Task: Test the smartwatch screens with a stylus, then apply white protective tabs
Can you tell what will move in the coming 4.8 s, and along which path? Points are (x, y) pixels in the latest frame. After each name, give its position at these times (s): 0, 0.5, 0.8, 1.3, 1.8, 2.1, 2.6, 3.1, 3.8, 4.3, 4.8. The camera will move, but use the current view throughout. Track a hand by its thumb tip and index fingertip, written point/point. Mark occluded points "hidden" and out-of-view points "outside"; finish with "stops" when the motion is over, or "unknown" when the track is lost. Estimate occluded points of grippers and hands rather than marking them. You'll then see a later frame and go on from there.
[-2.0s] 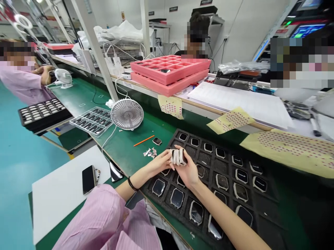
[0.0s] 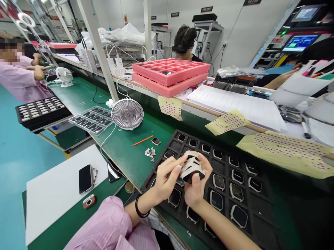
stack of silver smartwatches: (192, 167) (183, 171) (182, 165) (181, 156) (176, 166) (176, 167) (167, 174) (163, 173) (168, 170) (168, 173) (195, 170)
left hand: (178, 166)/(187, 156) (171, 182)/(181, 166) (151, 151)/(154, 148) (148, 151)/(147, 151) (172, 169)/(174, 170) (172, 169)/(174, 170) (168, 180)/(171, 165) (150, 148)/(150, 147) (165, 166)/(164, 166) (167, 168)/(167, 165) (195, 171)/(196, 156)
right hand: (196, 174)/(198, 157) (185, 175)/(188, 156) unknown

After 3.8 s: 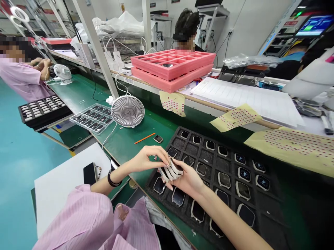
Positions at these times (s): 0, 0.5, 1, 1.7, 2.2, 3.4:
stack of silver smartwatches: (171, 171) (171, 174) (200, 170) (213, 161) (215, 168) (217, 166)
left hand: (167, 166)/(167, 166) (170, 169)/(170, 166) (199, 171)/(201, 155) (211, 166)/(220, 156) (217, 180)/(225, 163) (204, 146)/(207, 147)
right hand: (171, 159)/(164, 161) (170, 160)/(163, 164) (199, 158)/(192, 153) (216, 161)/(220, 146) (216, 169)/(213, 163) (213, 163)/(209, 158)

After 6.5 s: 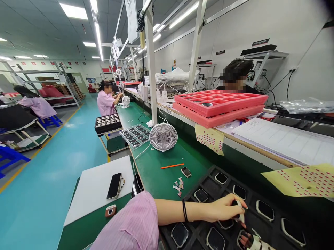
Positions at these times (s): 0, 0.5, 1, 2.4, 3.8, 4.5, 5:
stack of silver smartwatches: hidden (274, 248) outside hidden hidden hidden hidden
silver smartwatch with black screen: (237, 210) (216, 175) hidden (223, 175) stops
stack of silver smartwatches: hidden hidden hidden (206, 190) (253, 240) outside outside
left hand: (243, 215)/(248, 209) (229, 179)/(230, 176) (234, 205)/(244, 194) (210, 197)/(215, 197) (247, 242)/(265, 248) outside outside

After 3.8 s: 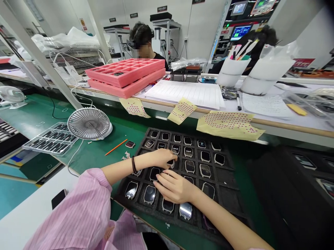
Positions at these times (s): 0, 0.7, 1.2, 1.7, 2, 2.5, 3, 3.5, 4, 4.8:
stack of silver smartwatches: (171, 162) (196, 167) (185, 161) (163, 162) (150, 162) (153, 161) (155, 159) (151, 161) (151, 164) (148, 173)
left hand: (169, 165)/(176, 161) (193, 170)/(199, 166) (183, 165)/(187, 159) (155, 171)/(162, 161) (136, 158)/(137, 155) (128, 159)/(131, 160) (130, 156)/(132, 157) (140, 170)/(142, 170) (141, 171)/(144, 173) (134, 158)/(132, 156)
right hand: (160, 192)/(155, 184) (163, 195)/(157, 184) (189, 159)/(189, 150) (154, 164)/(153, 156) (150, 158)/(148, 154) (154, 155)/(146, 153) (158, 151)/(149, 151) (155, 153)/(145, 153) (152, 156)/(144, 156) (145, 165)/(144, 158)

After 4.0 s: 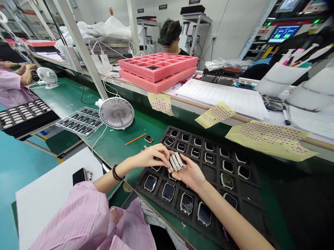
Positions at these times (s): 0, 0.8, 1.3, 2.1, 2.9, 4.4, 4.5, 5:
stack of silver smartwatches: (177, 162) (170, 169) (174, 165) (173, 169) (171, 169) (167, 178) (164, 180) (166, 172)
left hand: (169, 167)/(169, 169) (155, 152)/(153, 150) (152, 148)/(151, 148) (167, 173)/(168, 175) (151, 150)/(153, 149) (164, 181)/(162, 172) (162, 181)/(159, 171) (143, 152)/(143, 151)
right hand: (178, 154)/(169, 153) (170, 162)/(165, 154) (175, 157)/(167, 151) (172, 160)/(164, 158) (170, 163)/(163, 155) (164, 170)/(158, 166) (162, 171)/(156, 167) (167, 163)/(160, 159)

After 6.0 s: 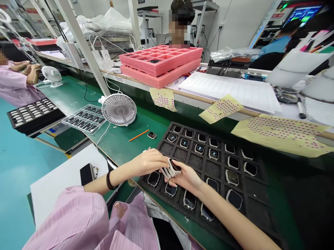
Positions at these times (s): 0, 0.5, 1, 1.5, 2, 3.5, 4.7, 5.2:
stack of silver smartwatches: (171, 169) (170, 179) (203, 163) (203, 159) (204, 163) (210, 163) (212, 160) (195, 159)
silver smartwatch with black screen: hidden hidden hidden hidden hidden (187, 151) (176, 139) hidden
left hand: (163, 166)/(169, 168) (168, 180)/(174, 164) (197, 168)/(208, 155) (207, 168)/(211, 153) (205, 173)/(213, 157) (192, 148)/(194, 146) (180, 140)/(181, 135) (177, 156)/(183, 145)
right hand: (170, 160)/(161, 160) (166, 170)/(158, 165) (197, 158)/(210, 144) (209, 158)/(203, 146) (203, 164)/(202, 157) (206, 161)/(204, 155) (206, 158)/(204, 152) (190, 158)/(188, 152)

